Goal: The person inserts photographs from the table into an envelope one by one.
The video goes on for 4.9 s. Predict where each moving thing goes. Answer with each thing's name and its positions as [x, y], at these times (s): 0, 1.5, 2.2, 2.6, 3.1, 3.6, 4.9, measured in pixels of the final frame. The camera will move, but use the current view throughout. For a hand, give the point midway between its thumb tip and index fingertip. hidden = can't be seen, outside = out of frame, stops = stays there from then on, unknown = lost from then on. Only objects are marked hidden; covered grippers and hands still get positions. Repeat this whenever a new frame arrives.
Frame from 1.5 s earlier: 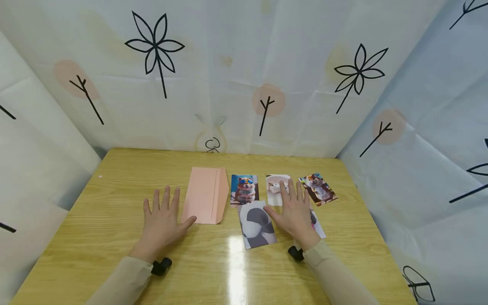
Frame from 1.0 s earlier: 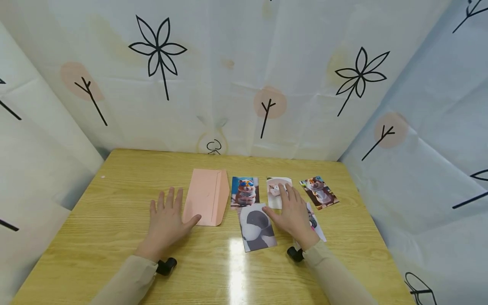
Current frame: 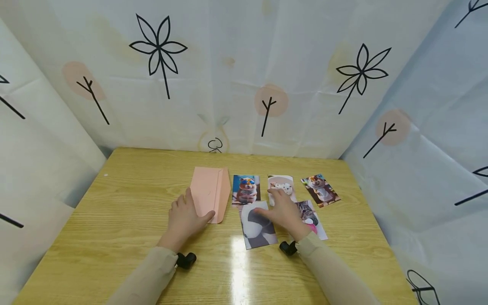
pink envelope: [210, 195] [206, 195] [212, 191] [215, 191] [218, 191] [217, 192] [222, 191]
gray and white photo: [258, 225] [258, 225] [262, 216] [267, 191] [261, 183] [246, 191] [234, 201]
left hand: [198, 201] [191, 211] [193, 204] [196, 203] [198, 203] [201, 205] [205, 206]
right hand: [261, 200] [259, 208] [271, 196] [286, 182] [279, 180] [262, 185] [245, 186]

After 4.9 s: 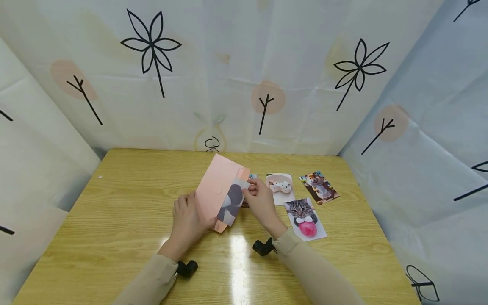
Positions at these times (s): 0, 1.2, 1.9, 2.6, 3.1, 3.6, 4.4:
pink envelope: [220, 191] [220, 194] [220, 195] [209, 191] [205, 192] stops
gray and white photo: [233, 202] [230, 200] [226, 201] [215, 197] [212, 198] stops
left hand: [203, 207] [203, 211] [204, 211] [193, 209] stops
right hand: [243, 186] [241, 183] [240, 184] [287, 194] [303, 197] [306, 200] [305, 202]

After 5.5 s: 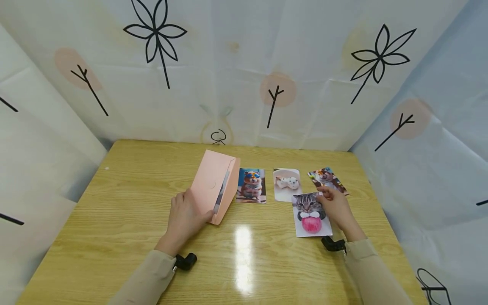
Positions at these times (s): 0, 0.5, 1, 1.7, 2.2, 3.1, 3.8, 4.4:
pink envelope: [214, 186] [216, 187] [220, 188] stops
gray and white photo: [220, 194] [222, 195] [225, 198] [228, 200] [229, 201] hidden hidden hidden
cat with pink ball photo: [312, 214] [297, 198] [280, 182] [262, 181] [257, 183] [242, 194] [235, 195] [231, 194]
right hand: [318, 193] [314, 182] [302, 173] [282, 174] [276, 175] [256, 181] [245, 181] [242, 183]

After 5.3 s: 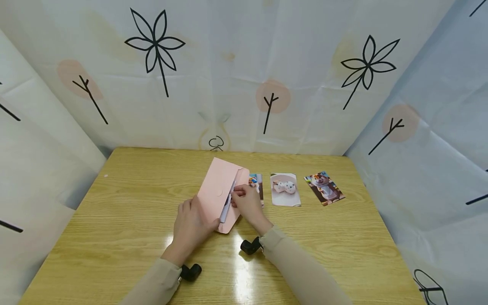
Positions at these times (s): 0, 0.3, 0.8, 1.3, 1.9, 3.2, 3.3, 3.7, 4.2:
pink envelope: [223, 194] [219, 195] [210, 192] [208, 193] [210, 193] stops
cat with pink ball photo: [227, 203] [224, 203] [216, 199] [214, 200] [216, 200] stops
blue photo of animal in sunglasses: [256, 186] [256, 186] [256, 186] [256, 186] [256, 186] [246, 191] [247, 191] [249, 187] [247, 177]
left hand: [205, 210] [202, 211] [194, 209] [192, 210] [195, 211] stops
right hand: [230, 192] [230, 192] [251, 186] [258, 183] [255, 190] [263, 186] [263, 186] [269, 182] [274, 175]

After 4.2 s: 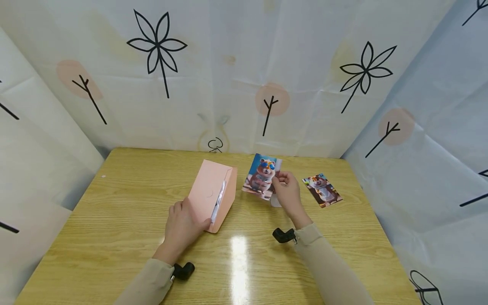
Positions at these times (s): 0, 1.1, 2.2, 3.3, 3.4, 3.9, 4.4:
pink envelope: [213, 195] [215, 194] [216, 192] [219, 192] [220, 192] stops
blue photo of animal in sunglasses: [262, 177] [243, 182] [234, 196] [232, 199] [232, 199] [230, 202] [228, 203]
left hand: [197, 212] [201, 209] [201, 209] [203, 208] [203, 209] stops
right hand: [274, 177] [254, 185] [241, 196] [237, 195] [236, 195] [231, 197] [230, 196]

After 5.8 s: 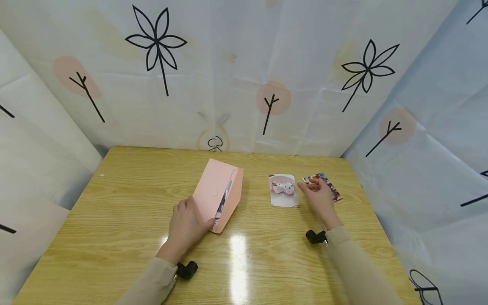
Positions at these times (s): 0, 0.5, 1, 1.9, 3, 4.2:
colorful cartoon animal photo: [323, 186] [323, 186] [320, 187] [315, 192] [317, 191] [279, 173]
right hand: [305, 182] [327, 181] [324, 187] [319, 192] [326, 184] [290, 176]

